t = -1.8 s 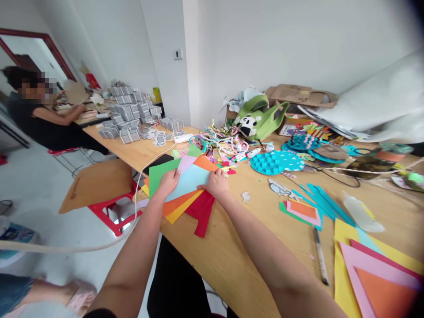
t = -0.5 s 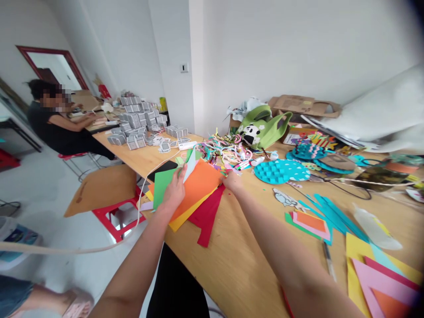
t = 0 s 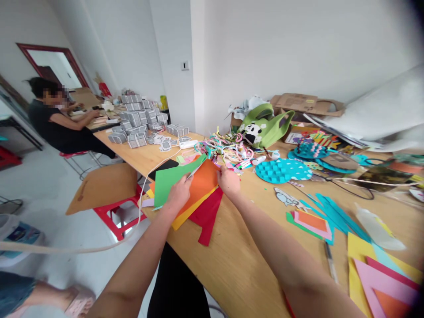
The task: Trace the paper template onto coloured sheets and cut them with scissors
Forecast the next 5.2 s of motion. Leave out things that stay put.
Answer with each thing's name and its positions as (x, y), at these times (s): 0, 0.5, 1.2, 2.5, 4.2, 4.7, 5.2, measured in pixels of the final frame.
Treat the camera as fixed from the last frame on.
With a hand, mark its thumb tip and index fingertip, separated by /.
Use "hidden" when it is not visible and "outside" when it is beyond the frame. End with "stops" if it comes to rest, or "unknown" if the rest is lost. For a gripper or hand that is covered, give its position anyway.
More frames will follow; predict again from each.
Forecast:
stack of coloured paper sheets: (182, 185) (183, 186) (183, 184) (176, 171) (185, 183) stops
pale green paper sheet: hidden hidden hidden (192, 188) hidden hidden (245, 159)
left hand: (185, 186)/(194, 176) (193, 186)/(195, 174) (191, 185)/(195, 175) (179, 178)/(189, 166) (201, 199)/(209, 194) (204, 203)/(212, 198) (180, 214)/(179, 197)
right hand: (218, 173)/(219, 172) (216, 159)/(212, 163) (217, 175)/(219, 174) (199, 198)/(195, 197) unknown

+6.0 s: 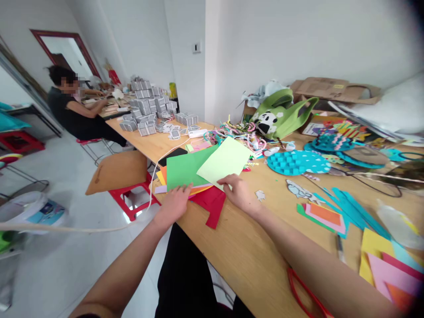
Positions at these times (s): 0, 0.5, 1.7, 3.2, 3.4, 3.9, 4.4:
stack of coloured paper sheets: (187, 171) (186, 167) (183, 173) (206, 185) stops
magenta paper sheet: hidden (179, 197) (224, 222) (281, 237) (279, 224) (306, 217) (255, 210)
red-handled scissors: (301, 292) (301, 292) (301, 292) (301, 292) (301, 292) (301, 292) (295, 277)
left hand: (181, 198)/(192, 184) (181, 181)/(188, 176) (182, 193)/(191, 189) (254, 222)/(254, 214) (254, 214)/(253, 207) (250, 184)/(262, 174) (232, 198)/(253, 194)
right hand: (226, 186)/(216, 185) (186, 201)/(184, 199) (270, 250)/(259, 241) (337, 275)/(328, 273) (341, 274)/(327, 270) (347, 264)/(338, 254) (311, 284)/(309, 291)

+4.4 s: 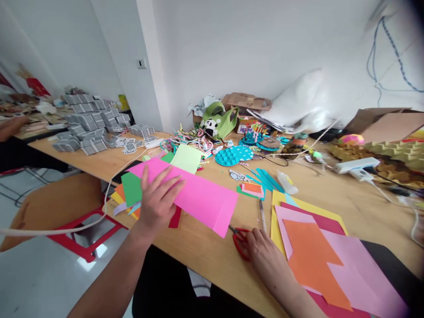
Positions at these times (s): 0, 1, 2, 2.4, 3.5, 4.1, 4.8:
stack of coloured paper sheets: (131, 191) (131, 191) (139, 185) (145, 188) (149, 185) stops
pale green paper sheet: (186, 159) (186, 159) (160, 172) (155, 175) (158, 176) stops
magenta paper sheet: (192, 196) (214, 248) (196, 252) (196, 252) (215, 238) stops
red-handled scissors: (240, 240) (227, 186) stops
left hand: (174, 192)/(188, 184) (215, 214)/(220, 212) (142, 197)/(142, 198) (133, 199)/(132, 197) (214, 238)/(216, 221) (218, 233)/(224, 222) (217, 231)/(223, 222)
right hand: (245, 239)/(246, 244) (230, 186)/(233, 187) (171, 173)/(171, 176) (159, 185)/(158, 188) (234, 243)/(230, 226) (248, 186)/(245, 186) (210, 188)/(211, 182)

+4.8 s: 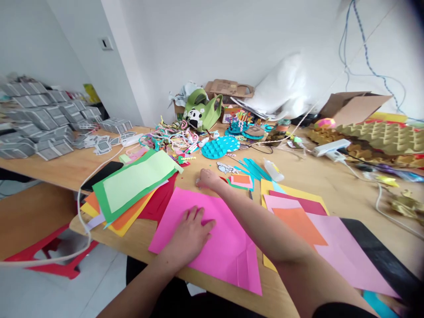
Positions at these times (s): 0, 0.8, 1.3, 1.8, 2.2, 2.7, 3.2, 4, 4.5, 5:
small fish-shaped paper template: (198, 183) (231, 209) (231, 209) (232, 209) (233, 209) (235, 209) (237, 208) (239, 210) (237, 210) (233, 212)
left hand: (209, 233)/(214, 221) (205, 233)/(211, 221) (208, 224)/(214, 214) (224, 214)/(230, 211) (228, 216)/(233, 216) (234, 223)/(238, 215) (237, 228)/(239, 212) (238, 228)/(239, 213) (236, 230)/(239, 214) (232, 233)/(236, 215)
right hand: (198, 186)/(198, 178) (232, 204)/(230, 201) (256, 195)/(252, 194) (254, 199)/(246, 198) (246, 219)/(243, 209) (246, 221)/(245, 207) (245, 216)/(240, 203) (253, 208)/(246, 206) (246, 224)/(245, 206) (242, 227)/(241, 208)

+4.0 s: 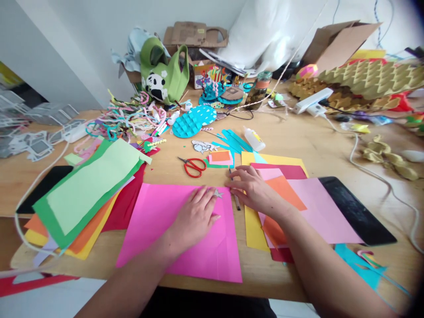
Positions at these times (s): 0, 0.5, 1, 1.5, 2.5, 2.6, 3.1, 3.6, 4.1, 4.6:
small fish-shaped paper template: (217, 194) (216, 194) (212, 198) (212, 197) (210, 195) (210, 195) (210, 196) (210, 195) (210, 196) (207, 196)
left hand: (218, 214)/(219, 197) (216, 216)/(218, 198) (213, 221)/(215, 200) (215, 218)/(216, 200) stops
right hand: (233, 189)/(225, 187) (227, 206)/(224, 188) (222, 211)/(221, 190) unknown

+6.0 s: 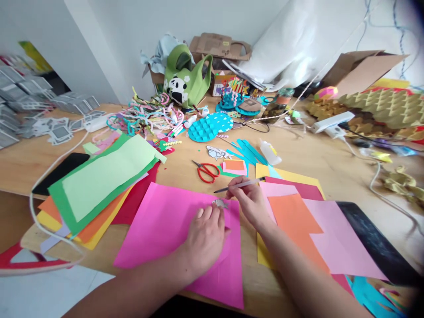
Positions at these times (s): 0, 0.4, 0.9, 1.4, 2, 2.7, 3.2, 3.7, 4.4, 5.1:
pen with black grip: (239, 185) (229, 188) (228, 188) (229, 188) (231, 187) (233, 187) (236, 187) (238, 186) stops
right hand: (231, 186)/(232, 189) (222, 188)/(225, 194) (222, 189)/(224, 194) (222, 189)/(224, 194) (226, 187)/(227, 192) (228, 189)/(229, 191) (228, 190)/(229, 194) (230, 189)/(231, 193) (231, 190)/(232, 193) (233, 190)/(234, 194)

